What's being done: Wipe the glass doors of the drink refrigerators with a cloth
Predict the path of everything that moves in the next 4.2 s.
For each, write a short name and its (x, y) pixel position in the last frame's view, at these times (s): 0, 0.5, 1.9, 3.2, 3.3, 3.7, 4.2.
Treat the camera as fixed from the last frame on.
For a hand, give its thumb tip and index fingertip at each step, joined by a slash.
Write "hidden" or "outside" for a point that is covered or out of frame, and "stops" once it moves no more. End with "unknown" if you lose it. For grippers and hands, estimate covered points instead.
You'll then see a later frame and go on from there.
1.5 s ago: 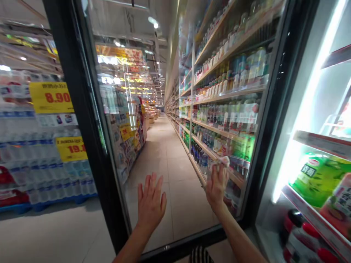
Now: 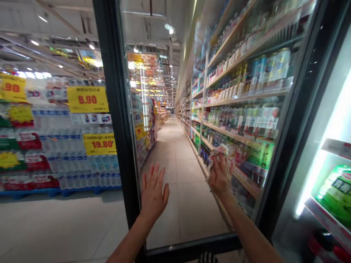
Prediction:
white patterned cleaning cloth: (220, 153) (232, 150) (222, 141) (237, 128) (197, 138) (160, 138) (145, 147)
black-framed glass refrigerator door: (204, 118) (201, 119) (199, 117) (205, 120) (208, 118) (207, 120) (211, 113)
left hand: (165, 182)/(165, 167) (166, 182)/(165, 168) (167, 182)/(166, 168) (162, 179)/(159, 164) (161, 180)/(157, 165) (138, 184)/(130, 170) (140, 173)/(131, 157)
right hand: (214, 167)/(214, 154) (221, 165)/(222, 152) (216, 156)/(215, 146) (223, 144)/(230, 130) (196, 158)/(191, 146) (164, 161)/(155, 152) (152, 163)/(142, 155)

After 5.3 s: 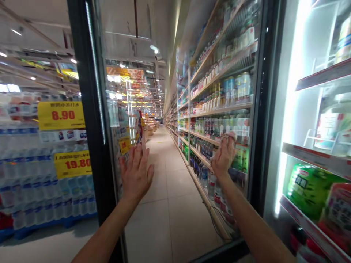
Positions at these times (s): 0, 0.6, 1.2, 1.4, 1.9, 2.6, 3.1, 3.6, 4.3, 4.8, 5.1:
white patterned cleaning cloth: (229, 139) (217, 146) (235, 138) (230, 134) (208, 132) (224, 128) (224, 127) (224, 126) (198, 136) (207, 128) (181, 142)
right hand: (218, 152)/(223, 140) (214, 160)/(213, 149) (227, 149)/(229, 137) (220, 148)/(224, 136) (203, 150)/(202, 137) (214, 142)/(217, 129) (212, 143)/(216, 129) (213, 141)/(217, 127) (198, 151)/(194, 139) (201, 145)/(200, 132) (187, 156)/(179, 146)

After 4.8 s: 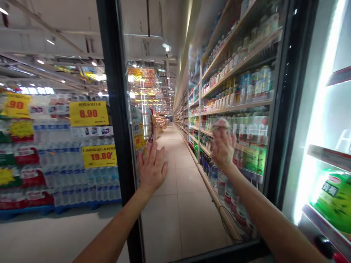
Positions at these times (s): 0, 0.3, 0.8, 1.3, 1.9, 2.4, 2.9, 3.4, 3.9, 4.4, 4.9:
white patterned cleaning cloth: (221, 126) (195, 140) (224, 127) (220, 127) (244, 120) (243, 121) (224, 125) (209, 133) (211, 135) (221, 128) (233, 123)
right hand: (214, 144)/(213, 131) (200, 154)/(193, 144) (219, 144)/(218, 133) (215, 145)/(214, 132) (231, 134)/(237, 121) (231, 137)/(235, 124) (217, 143)/(216, 131) (211, 149)/(206, 139) (211, 151)/(206, 141) (217, 146)/(215, 134) (225, 140)/(226, 127)

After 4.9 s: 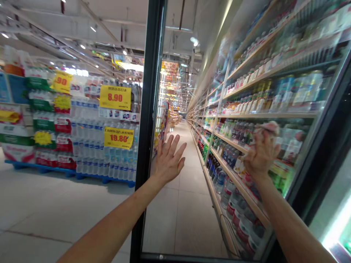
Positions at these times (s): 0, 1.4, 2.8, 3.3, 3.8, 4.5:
white patterned cleaning cloth: (268, 131) (291, 139) (235, 141) (222, 136) (205, 157) (198, 130)
left hand: (182, 158)/(186, 144) (182, 158)/(186, 145) (228, 157)/(233, 144) (217, 154)/(226, 139) (199, 162)/(212, 156) (202, 136)/(200, 134)
right hand: (252, 148)/(257, 134) (267, 153)/(274, 141) (238, 165)/(247, 147) (243, 157)/(248, 144) stops

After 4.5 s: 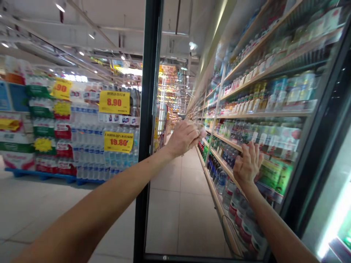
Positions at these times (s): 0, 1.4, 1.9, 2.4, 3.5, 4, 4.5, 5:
white patterned cleaning cloth: (195, 131) (188, 155) (207, 171) (208, 184) (199, 207) (246, 166) (274, 173) (255, 193)
black-framed glass refrigerator door: (226, 131) (223, 133) (223, 132) (223, 132) (223, 132) (223, 132) (210, 131) (208, 138)
left hand: (199, 137)/(197, 136) (185, 168)/(198, 162) (206, 176)/(218, 169) (215, 186)/(211, 177) (204, 204)/(202, 196) (203, 179)/(200, 160) (186, 171)/(189, 157) (182, 185)/(190, 174)
right hand: (237, 157)/(243, 145) (234, 162)/(241, 149) (227, 182)/(231, 167) (216, 189)/(216, 176) (212, 209)/(216, 193) (242, 176)/(249, 161) (258, 174)/(269, 164) (239, 196)/(251, 188)

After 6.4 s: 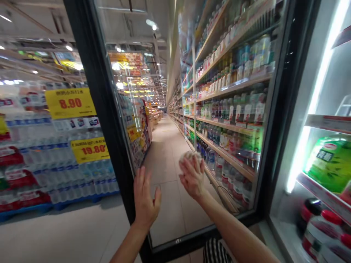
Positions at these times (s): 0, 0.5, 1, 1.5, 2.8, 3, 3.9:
white patterned cleaning cloth: (190, 161) (149, 188) (157, 142) (190, 135) (254, 137) (217, 133) (222, 118)
black-framed glass refrigerator door: (193, 118) (195, 118) (196, 115) (193, 115) (185, 113) (185, 113) (188, 111)
left hand: (158, 187)/(151, 173) (143, 195)/(136, 180) (143, 184)/(133, 168) (162, 162)/(157, 146) (168, 158)/(166, 144) stops
right hand: (185, 171)/(183, 162) (146, 198)/(136, 193) (152, 160)/(144, 150) (186, 148)/(180, 137) (247, 138)/(258, 127) (221, 141)/(221, 129) (218, 129)/(216, 116)

